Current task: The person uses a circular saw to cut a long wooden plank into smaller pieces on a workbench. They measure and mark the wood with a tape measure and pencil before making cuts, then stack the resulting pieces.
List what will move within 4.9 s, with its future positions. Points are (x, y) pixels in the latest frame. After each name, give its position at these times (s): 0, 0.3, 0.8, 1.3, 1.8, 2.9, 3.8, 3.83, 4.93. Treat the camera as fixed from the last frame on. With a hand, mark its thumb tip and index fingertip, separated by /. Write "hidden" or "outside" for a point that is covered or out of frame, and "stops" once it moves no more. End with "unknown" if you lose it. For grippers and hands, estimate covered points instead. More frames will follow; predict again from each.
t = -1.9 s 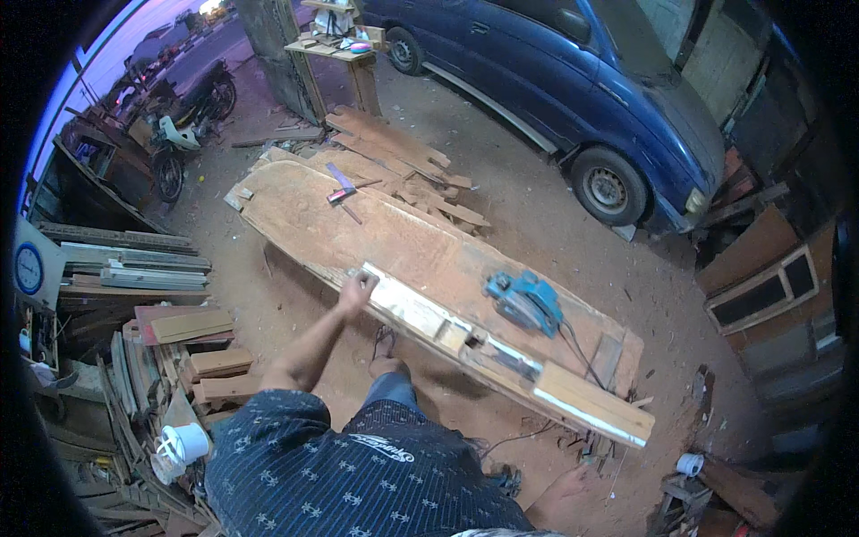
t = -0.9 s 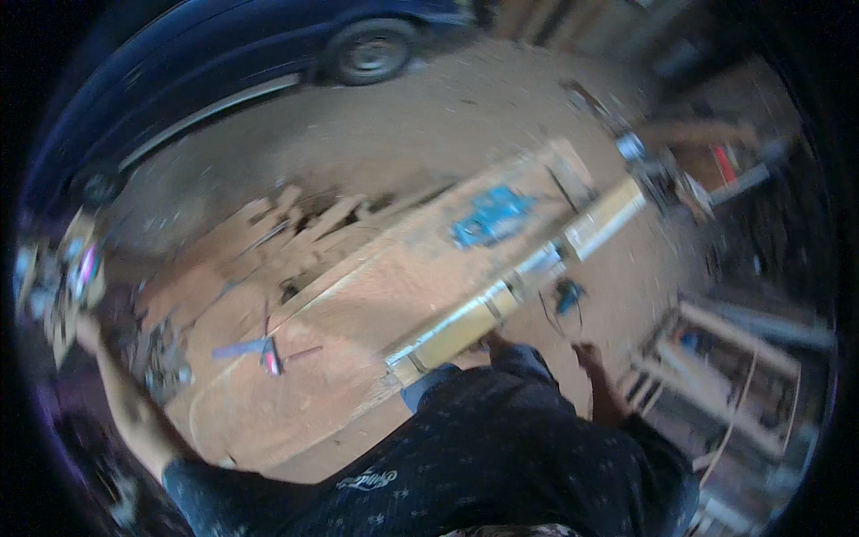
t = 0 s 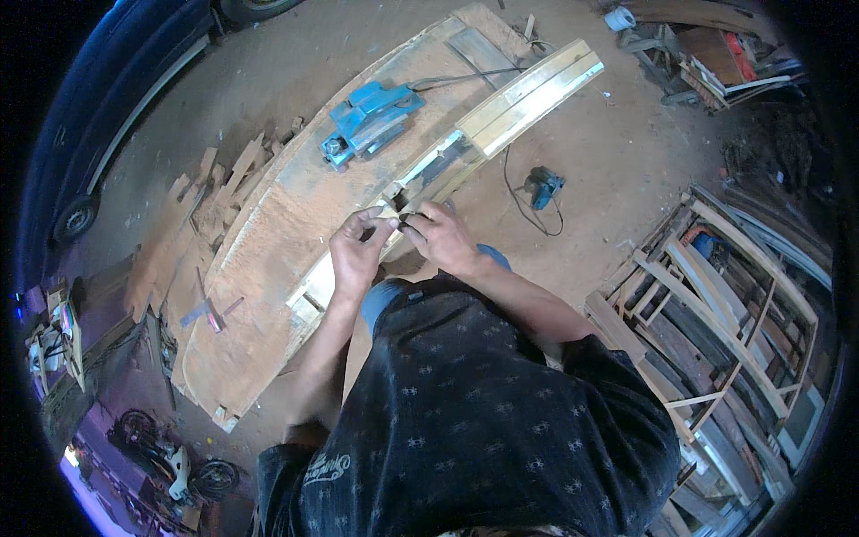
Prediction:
long notched wooden plank: (416, 181) (416, 181) (416, 181) (416, 181) (416, 181) (416, 181) (422, 194) (422, 194) (516, 120)
short yellow wooden piece: (529, 98) (529, 98) (531, 98) (531, 96) (532, 98) (269, 201) (270, 239) stops
dark pencil: (391, 219) (444, 212) (466, 148) (465, 145) (485, 174) hidden (337, 218) stops
left hand: (391, 222)/(385, 215) (442, 204)/(439, 200) (478, 116)/(453, 111) (481, 118)/(456, 115) (479, 118)/(454, 115) (286, 286)/(251, 258) (360, 283)/(330, 244) (359, 286)/(330, 245) (432, 162)/(402, 142)
right hand: (405, 233)/(407, 222) (444, 218)/(441, 207) (471, 170)/(467, 156) (471, 171)/(468, 151) (488, 183)/(486, 172) (468, 190)/(465, 182) (419, 184)/(435, 155) (435, 176)/(455, 154) (619, 98)/(598, 87)

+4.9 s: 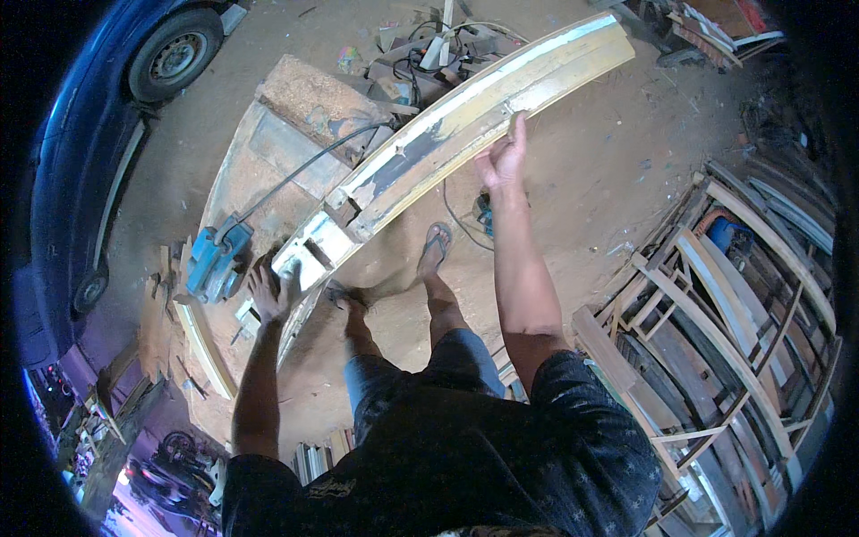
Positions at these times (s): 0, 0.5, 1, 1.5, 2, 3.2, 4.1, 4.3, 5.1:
long notched wooden plank: (400, 172) (408, 163) (378, 137) (413, 149) (393, 168) (371, 199) (344, 220) (342, 224) (324, 247)
blue circular saw: (485, 212) (485, 212) (510, 213) (539, 238) (554, 251) (465, 215) (440, 183) (434, 178) (442, 155)
left hand: (291, 275)/(262, 259) (262, 278)/(258, 272) (240, 281)/(242, 279) (267, 274)/(264, 276) (285, 253)/(274, 254) (288, 252)/(275, 253) stops
right hand: (524, 115)/(494, 101) (484, 166)/(473, 170) (480, 216)/(483, 215) (538, 238)/(545, 236) (562, 278)/(564, 274) (471, 268)/(480, 251) (447, 226)/(454, 215) (439, 219)/(446, 206) (457, 199)/(466, 174)

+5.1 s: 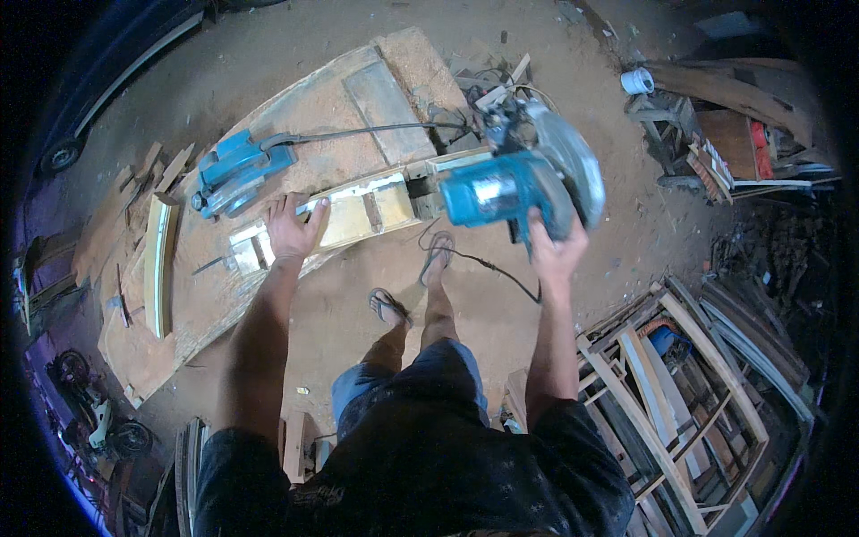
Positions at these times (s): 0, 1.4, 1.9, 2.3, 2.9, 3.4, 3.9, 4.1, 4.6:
long notched wooden plank: (372, 208) (468, 162) (456, 174) (451, 178) (427, 180) (413, 204) (433, 188) (405, 196) (436, 158)
blue circular saw: (523, 177) (565, 273) (545, 245) (540, 226) (526, 186) (515, 151) (561, 242) (579, 301) (581, 299)
left hand: (324, 204)/(304, 200) (413, 217)/(393, 151) (418, 222)/(400, 155) (414, 222)/(401, 158) (416, 224)/(403, 158) (419, 226)/(400, 162) (433, 228)/(425, 171) (467, 215)/(463, 158) (452, 182)/(425, 120)
right hand: (535, 214)/(546, 198) (535, 303)/(550, 289) (521, 282)/(536, 270) (522, 263)/(536, 249) (517, 224)/(531, 210) (505, 185)/(518, 172) (567, 273)/(577, 260) (584, 320)/(591, 308) (576, 316)/(582, 307)

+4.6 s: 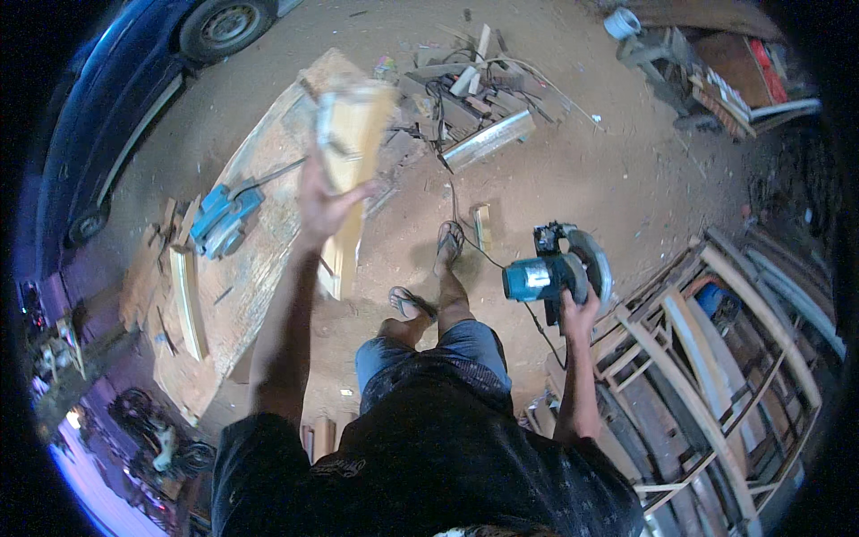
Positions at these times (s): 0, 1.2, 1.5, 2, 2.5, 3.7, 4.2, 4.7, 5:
long notched wooden plank: (348, 172) (292, 248) (284, 249) hidden hidden (349, 202) (336, 201) hidden hidden
blue circular saw: (558, 273) (570, 242) (548, 233) (529, 228) stops
small wooden offcut block: (482, 226) (482, 226) (482, 226) (489, 219) (486, 110) stops
white power strip with cords: (464, 79) (464, 79) (464, 79) (464, 79) (464, 79) (562, 91) (523, 157) (510, 157) (507, 153)
left hand: (366, 188)/(329, 141) (267, 252)/(244, 255) (254, 232)/(235, 224) (298, 203)/(274, 195) (310, 202)/(285, 195) (327, 200)/(301, 191) (321, 196)/(298, 185) unknown
right hand: (564, 290)/(573, 280) (551, 249)/(557, 246) (525, 249)/(529, 247) (477, 220)/(505, 208) (469, 115)/(494, 112) (606, 120)/(598, 116) (514, 194)/(514, 196) (470, 151)/(474, 152) (425, 178)/(426, 174)

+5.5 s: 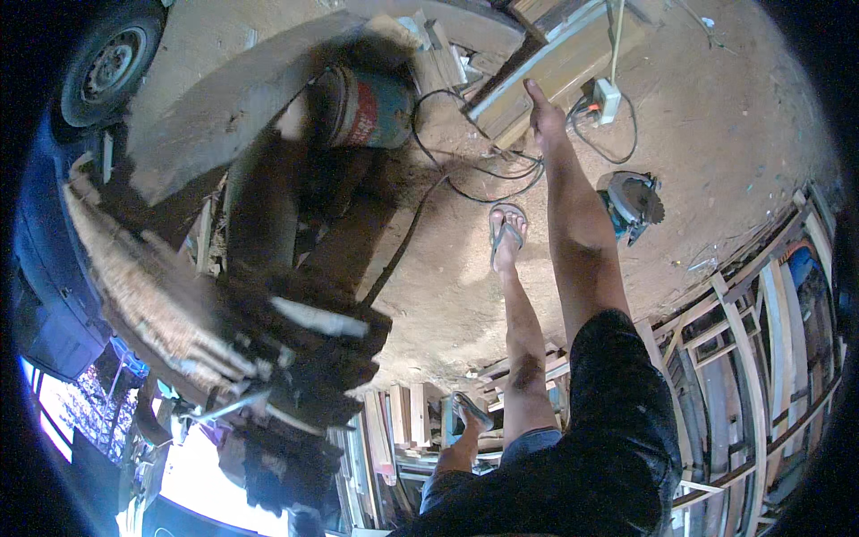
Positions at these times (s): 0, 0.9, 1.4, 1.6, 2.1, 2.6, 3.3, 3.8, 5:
yellow wooden piece with weathered side: (554, 74) outside outside outside (238, 521) (236, 512) (231, 484) (226, 489) (231, 477)
right hand: (532, 86)/(537, 86) outside outside outside (254, 535)/(233, 519) (255, 517)/(243, 523) (236, 465)/(210, 457) (257, 465)/(229, 449) (244, 451)/(223, 437)

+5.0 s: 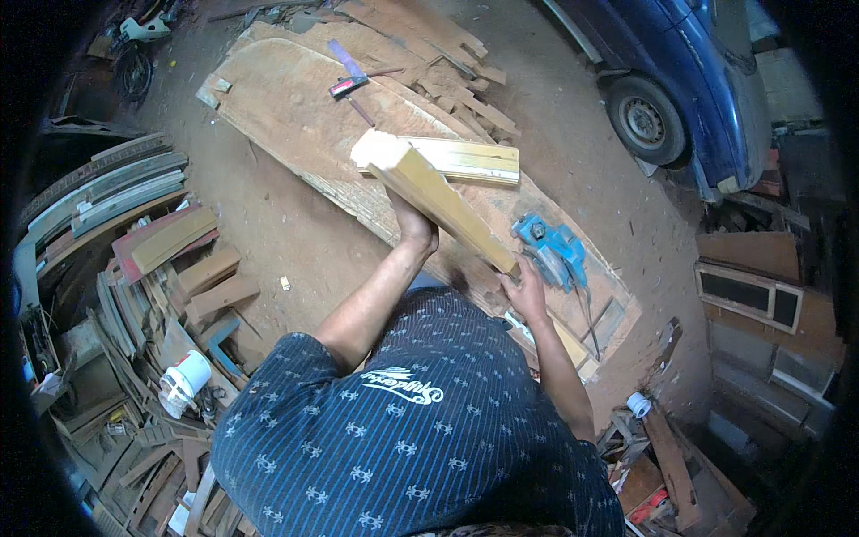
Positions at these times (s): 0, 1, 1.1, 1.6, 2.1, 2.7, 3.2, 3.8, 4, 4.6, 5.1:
long notched wooden plank: (566, 342) (566, 342) (566, 342) (566, 342) (545, 332) (536, 329) (483, 278) (444, 197) stops
yellow wooden piece with weathered side: (432, 199) (443, 164) (442, 161) (443, 188) stops
left hand: (393, 175)/(412, 164) (381, 139)/(396, 145) (383, 138)/(395, 145) (408, 179)/(414, 181) (479, 245)/(479, 237) (500, 294)/(481, 270) (421, 234)/(390, 223) (382, 186)/(364, 180) (383, 188)/(367, 181) stops
right hand: (500, 276)/(515, 254) (527, 170)/(495, 191) (529, 170)/(496, 190) (540, 277)/(526, 277) (570, 363)/(575, 365) (583, 364)/(577, 359) (558, 303)/(559, 299) (540, 200)/(534, 200) stops

